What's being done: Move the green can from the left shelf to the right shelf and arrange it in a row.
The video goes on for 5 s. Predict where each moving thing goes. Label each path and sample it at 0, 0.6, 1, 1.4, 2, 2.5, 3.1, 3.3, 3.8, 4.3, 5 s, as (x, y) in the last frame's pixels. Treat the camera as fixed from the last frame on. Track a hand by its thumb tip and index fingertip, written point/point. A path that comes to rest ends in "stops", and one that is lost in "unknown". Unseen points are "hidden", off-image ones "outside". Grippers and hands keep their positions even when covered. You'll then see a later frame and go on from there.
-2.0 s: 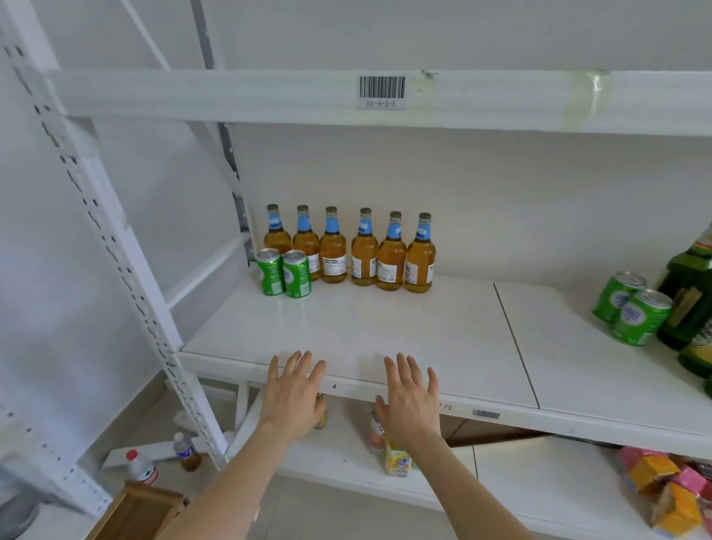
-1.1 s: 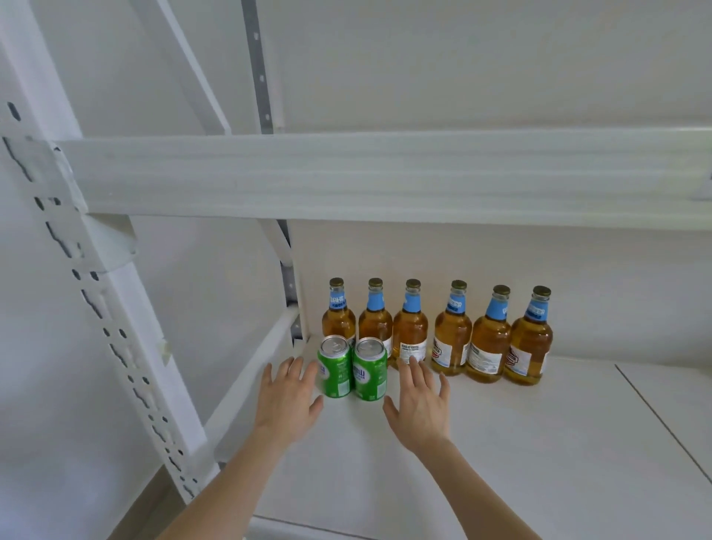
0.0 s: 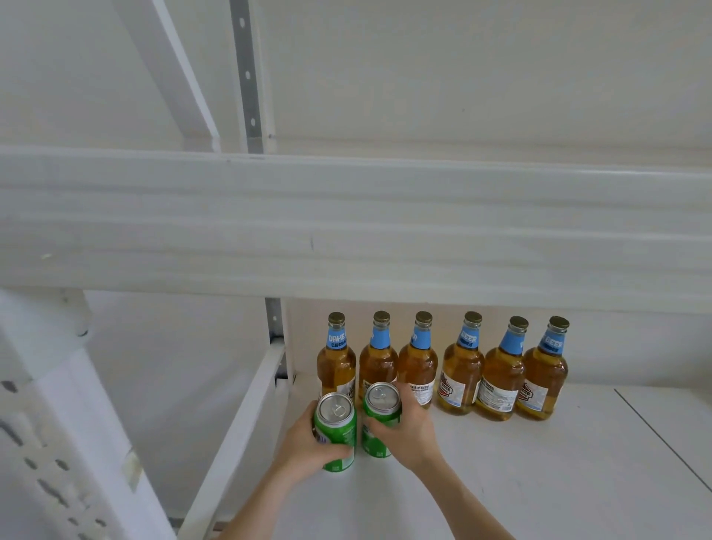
green can: (336, 432) (336, 476) (371, 505) outside outside outside outside outside outside outside outside
green can: (380, 420) (403, 457) (449, 483) outside outside outside outside outside outside outside outside
left hand: (355, 457)/(339, 409) (357, 504)/(339, 453) (398, 524)/(372, 475) outside/(466, 524) outside outside/(685, 492) outside outside outside outside outside
right hand: (363, 422)/(382, 389) (390, 442)/(412, 416) (436, 462)/(457, 436) (549, 517)/(569, 485) outside outside outside outside outside outside outside

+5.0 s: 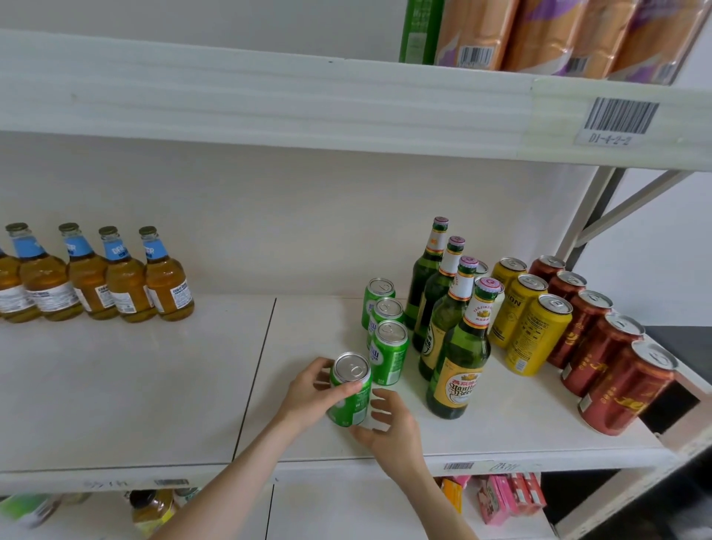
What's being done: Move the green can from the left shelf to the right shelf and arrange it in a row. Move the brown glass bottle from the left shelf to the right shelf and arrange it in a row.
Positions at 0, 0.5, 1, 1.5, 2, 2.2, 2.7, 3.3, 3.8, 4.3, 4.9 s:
green can: (349, 390) (398, 397) (401, 387) stops
left hand: (360, 386)/(347, 372) (413, 395)/(388, 382) (416, 380)/(389, 372) (413, 377)/(391, 368) (381, 372)/(371, 378) (337, 389)/(327, 378) (231, 437)/(224, 402) (69, 456)/(84, 406) (78, 391)/(85, 351) (105, 314)/(97, 279) (127, 263)/(121, 245)
right hand: (350, 427)/(370, 392) (393, 425)/(411, 399) (395, 412)/(414, 389) (391, 408)/(411, 385) (397, 419)/(417, 397) (389, 428)/(416, 397) (304, 446)/(329, 403) (169, 454)/(209, 407) (152, 393)/(187, 357) (158, 317)/(189, 290) (156, 296)/(189, 270)

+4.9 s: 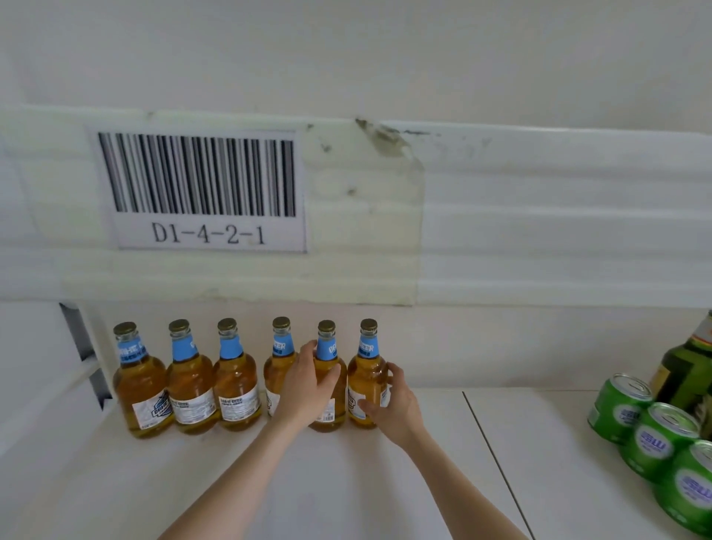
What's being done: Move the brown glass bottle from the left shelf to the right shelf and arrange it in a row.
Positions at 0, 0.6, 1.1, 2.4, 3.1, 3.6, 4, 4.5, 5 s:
brown bottle with blue neck label: (367, 381) (373, 393) (396, 428) outside (672, 506) (606, 425) (581, 404) (579, 398) (572, 398)
brown bottle with blue neck label: (327, 384) (331, 390) (330, 422) outside (584, 517) (546, 433) (538, 406) (539, 399) (526, 400)
left hand: (337, 362)/(319, 338) (344, 348)/(335, 344) (340, 372)/(335, 372) (495, 485)/(485, 483) (579, 431)/(566, 436) (549, 376)/(535, 378) (543, 360)/(529, 360) (549, 360)/(534, 356) (537, 419)/(505, 389)
right hand: (359, 400)/(384, 364) (354, 402)/(375, 374) (376, 433)/(404, 397) outside (653, 507)/(661, 458) (587, 426)/(608, 397) (560, 412)/(583, 379) (557, 410)/(580, 375) (568, 414)/(585, 388)

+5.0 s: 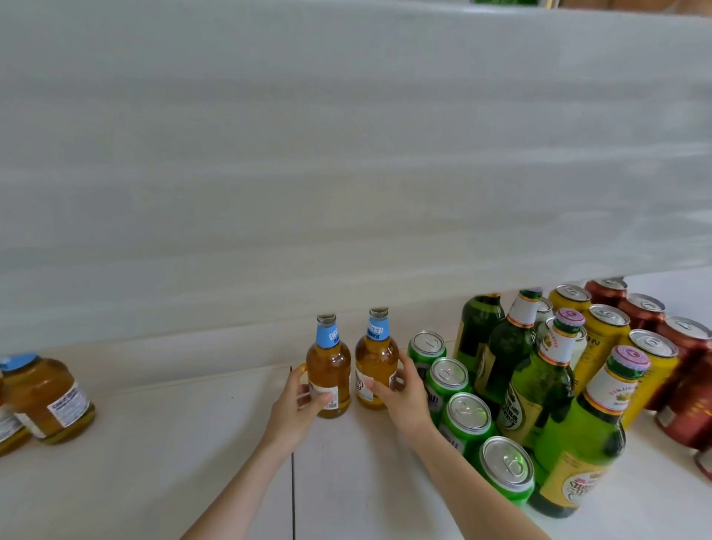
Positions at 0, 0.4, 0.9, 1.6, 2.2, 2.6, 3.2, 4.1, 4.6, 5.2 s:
brown bottle with blue neck label: (47, 395) (47, 395) (47, 395) (47, 395) (47, 395) (47, 395) (47, 395) (47, 395) (53, 391) (26, 426)
brown bottle with blue neck label: (7, 421) (7, 421) (7, 421) (7, 421) (7, 421) (7, 421) (7, 421) (7, 421) (24, 397) (3, 424)
left hand: (333, 391)/(314, 363) (335, 387)/(315, 360) (326, 382)/(314, 355) (278, 456)/(274, 413) outside/(200, 515) outside outside outside outside outside
right hand: (366, 380)/(395, 349) (365, 376)/(391, 347) (366, 372)/(397, 346) (362, 441)/(388, 392) outside/(343, 492) outside outside outside/(57, 377) (15, 409)/(73, 367) outside/(41, 399)

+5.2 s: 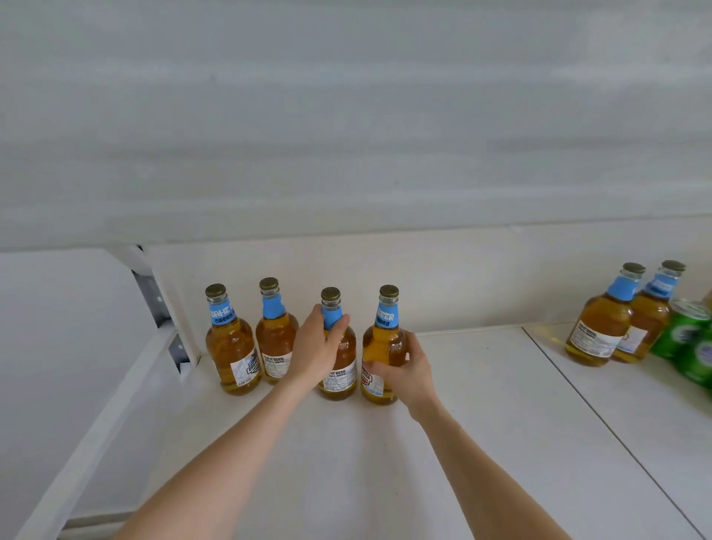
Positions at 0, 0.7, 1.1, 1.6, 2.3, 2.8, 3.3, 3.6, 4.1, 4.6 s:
brown bottle with blue neck label: (383, 353) (402, 407) (442, 441) (630, 536) outside outside outside (702, 349) (693, 350) (689, 351)
brown bottle with blue neck label: (336, 353) (321, 425) (354, 454) (503, 534) (604, 442) (639, 400) (648, 372) (650, 363) (647, 360) (629, 359)
left hand: (345, 314)/(337, 314) (322, 360)/(317, 370) (356, 381)/(347, 391) (523, 448)/(500, 455) (638, 380)/(607, 383) (668, 346)/(641, 349) (666, 329)/(645, 327) (666, 326)/(643, 322) (665, 329)/(637, 319) (648, 390)/(620, 361)
right hand: (363, 364)/(388, 333) (383, 411)/(403, 380) (421, 445)/(438, 410) outside/(607, 488) (695, 452)/(699, 414) outside (689, 369)/(708, 338) (675, 363)/(698, 331) (674, 367)/(684, 328) (679, 376)/(705, 348)

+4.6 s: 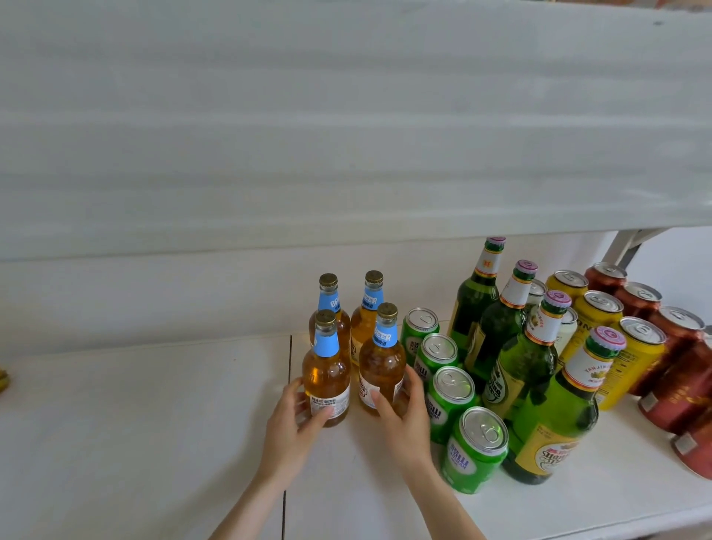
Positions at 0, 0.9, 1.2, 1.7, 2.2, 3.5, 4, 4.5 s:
left hand: (332, 407)/(313, 376) (332, 397)/(318, 372) (300, 421)/(282, 394) (199, 487)/(192, 437) outside/(27, 486) outside outside outside
right hand: (371, 392)/(401, 362) (371, 385)/(395, 361) (367, 411)/(396, 377) (299, 478)/(321, 414) (147, 533)/(179, 456) outside outside outside

